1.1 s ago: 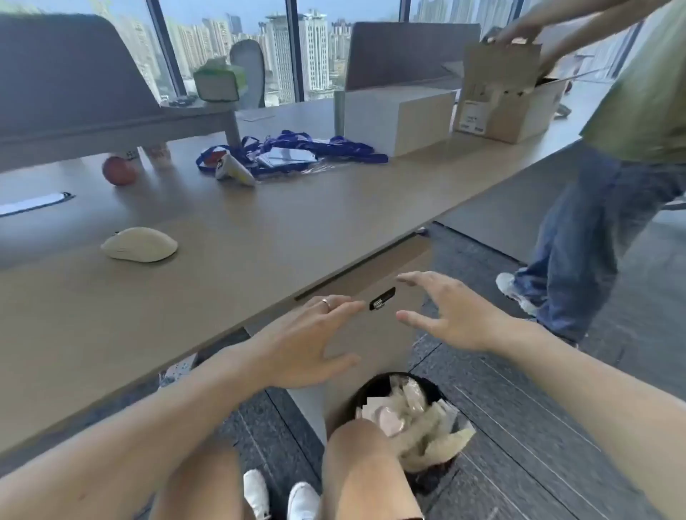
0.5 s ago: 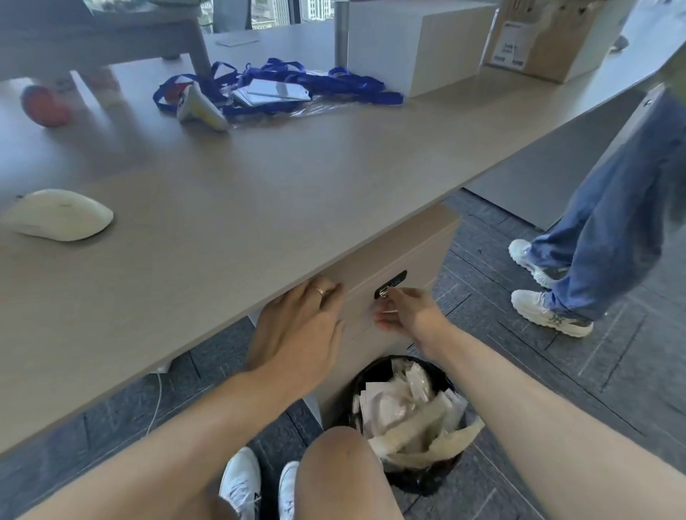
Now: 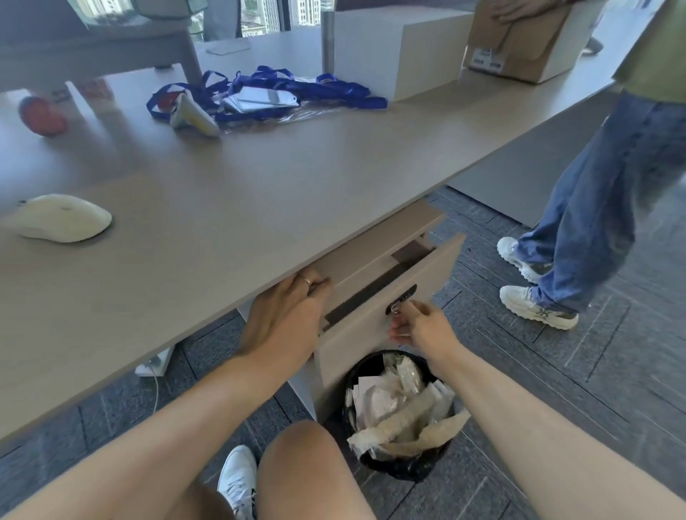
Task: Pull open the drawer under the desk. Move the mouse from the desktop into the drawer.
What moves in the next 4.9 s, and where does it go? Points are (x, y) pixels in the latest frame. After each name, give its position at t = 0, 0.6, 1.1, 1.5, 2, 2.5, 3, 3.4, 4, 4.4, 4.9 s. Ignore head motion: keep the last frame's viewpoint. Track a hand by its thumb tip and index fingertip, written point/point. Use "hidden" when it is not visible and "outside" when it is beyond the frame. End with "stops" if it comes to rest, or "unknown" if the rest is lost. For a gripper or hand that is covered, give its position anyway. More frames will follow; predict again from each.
light wooden drawer: (388, 305) (416, 332) (416, 326) (406, 334) stops
white computer mouse: (58, 219) (58, 219) (58, 219) (58, 219) (58, 219) (58, 219) (52, 222) (131, 221) (420, 210) (465, 253) (421, 295)
left hand: (298, 315)/(326, 281) (337, 330)/(328, 284) (342, 338)/(330, 283) (281, 254)/(270, 198) outside outside outside outside (365, 324)/(366, 263) (356, 317)/(342, 267) (306, 320)/(344, 267)
right hand: (400, 307)/(394, 317) (485, 381)/(471, 393) (488, 379)/(475, 395) (460, 275)/(476, 276) (161, 231)/(189, 207) outside (28, 235)/(15, 218) (119, 236)/(102, 220) (415, 222)/(400, 195) (461, 266)/(448, 234) (419, 308)/(405, 284)

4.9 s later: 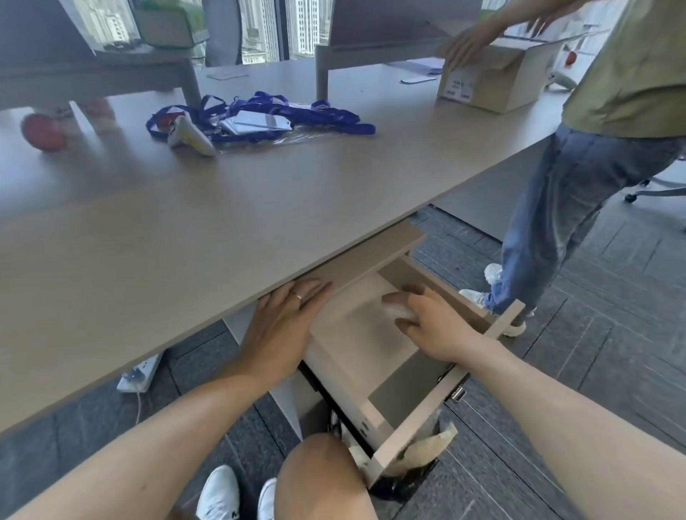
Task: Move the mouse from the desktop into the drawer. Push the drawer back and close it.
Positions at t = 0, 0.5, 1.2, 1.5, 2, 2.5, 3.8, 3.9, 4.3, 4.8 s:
light wooden drawer: (405, 367) (405, 367) (405, 367) (405, 367) (405, 367) (407, 346) (359, 305) (358, 306) (354, 304) (349, 307)
white computer mouse: (403, 311) (385, 321) (384, 330) (382, 328) (388, 337) (388, 337) hidden hidden hidden hidden
left hand: (291, 334)/(329, 283) (293, 336)/(326, 290) (292, 340)/(326, 290) (292, 339)/(326, 290) (297, 345)/(326, 285) (345, 337)/(312, 297) (294, 326)/(311, 303) (292, 329)/(310, 304) (289, 332)/(311, 304) (280, 337)/(309, 306)
right hand: (401, 324)/(388, 301) (387, 333)/(372, 308) (389, 352)/(375, 311) (385, 348)/(373, 308) (429, 321)/(446, 280) (453, 366)/(457, 350) (353, 296)/(374, 283) (353, 296)/(372, 283) (354, 295)/(360, 281) (391, 295)/(415, 279)

